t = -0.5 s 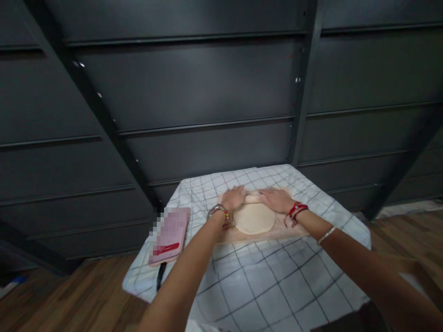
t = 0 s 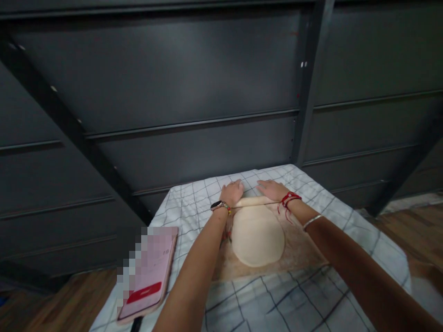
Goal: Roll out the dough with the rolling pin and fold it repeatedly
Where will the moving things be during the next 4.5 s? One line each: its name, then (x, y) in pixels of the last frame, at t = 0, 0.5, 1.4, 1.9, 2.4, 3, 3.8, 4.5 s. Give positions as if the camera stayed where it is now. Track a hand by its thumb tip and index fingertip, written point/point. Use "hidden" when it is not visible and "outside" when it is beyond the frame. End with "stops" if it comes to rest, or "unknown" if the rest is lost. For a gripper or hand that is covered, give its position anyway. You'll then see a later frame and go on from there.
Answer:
wooden rolling pin: (254, 201) (257, 206) (256, 209) (251, 201) (252, 201) (256, 220) (251, 215) (248, 218)
left hand: (241, 185)/(241, 182) (246, 198)/(245, 199) (244, 204)/(243, 196) (238, 183)/(237, 181) (240, 187)/(240, 190) (247, 228)/(244, 217) (248, 219)/(239, 212) (245, 223)/(235, 219)
right hand: (257, 188)/(257, 183) (262, 200)/(262, 201) (260, 212)/(262, 204) unknown

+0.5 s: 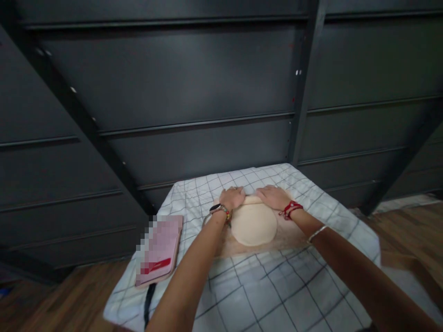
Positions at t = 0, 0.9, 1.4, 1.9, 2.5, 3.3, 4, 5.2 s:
wooden rolling pin: (253, 199) (252, 201) (249, 195) (249, 195) (252, 210) (247, 206) stops
left hand: (244, 192)/(243, 193) (242, 196)/(242, 190) (237, 179)/(236, 177) (238, 182)/(238, 185) (244, 215)/(241, 207) (245, 209)/(238, 203) (242, 212)/(233, 210) (239, 216)/(230, 205)
right hand: (258, 193)/(258, 195) (255, 203)/(258, 197) unknown

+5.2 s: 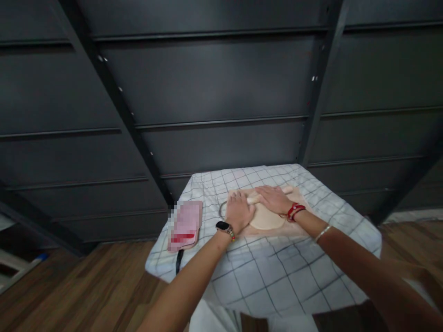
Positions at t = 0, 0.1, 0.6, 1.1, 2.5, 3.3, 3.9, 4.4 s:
wooden rolling pin: (259, 198) (260, 199) (265, 197) (265, 191) (278, 204) (283, 203) (274, 205) (268, 200)
left hand: (252, 204)/(244, 194) (255, 210)/(245, 195) (251, 190)/(247, 194) (254, 181)/(250, 182) (277, 189)/(278, 188) (282, 183)/(277, 191) (266, 196)/(268, 191) (261, 199)/(262, 185)
right hand: (259, 198)/(255, 190) (262, 203)/(258, 194) (272, 195)/(270, 186) (268, 182)/(268, 176) (281, 214)/(279, 201) (287, 209)/(280, 202) (282, 214)/(278, 204) (270, 207)/(267, 197)

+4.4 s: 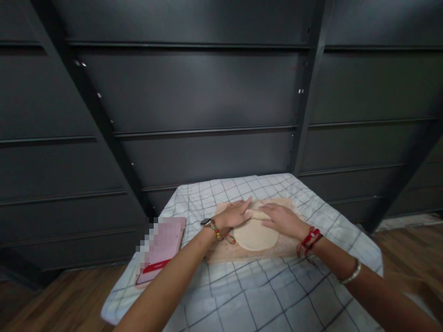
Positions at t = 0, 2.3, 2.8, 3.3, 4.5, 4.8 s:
wooden rolling pin: (260, 215) (260, 212) (259, 208) (257, 205) (261, 207) (259, 214)
right hand: (262, 224)/(259, 213) (267, 211)/(262, 205) unknown

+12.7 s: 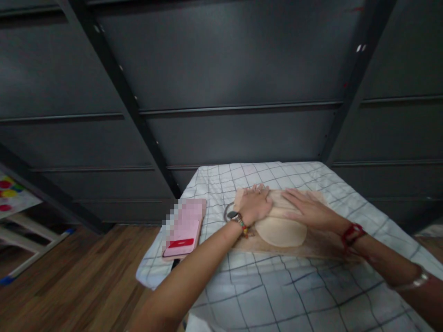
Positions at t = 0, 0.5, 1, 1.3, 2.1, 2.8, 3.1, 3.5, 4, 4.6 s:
wooden rolling pin: (281, 212) (278, 206) (281, 217) (281, 214) (285, 220) (288, 226) (288, 223) (294, 233) (291, 224) (297, 230)
left hand: (271, 201)/(270, 193) (277, 204)/(271, 192) (270, 206)/(272, 197) (271, 204)/(272, 193) (274, 211)/(276, 198) (280, 214)/(281, 206) (279, 214)/(279, 205) (284, 220)/(285, 208) (282, 211)/(282, 205) (288, 212)/(288, 205)
right hand: (284, 214)/(279, 194) (283, 199)/(280, 188) (287, 206)/(279, 195) (291, 204)/(283, 190) (294, 213)/(282, 201) (297, 216)/(287, 200) (299, 216)/(288, 201) (303, 222)/(290, 205) (304, 220)/(290, 207) (308, 218)/(296, 203)

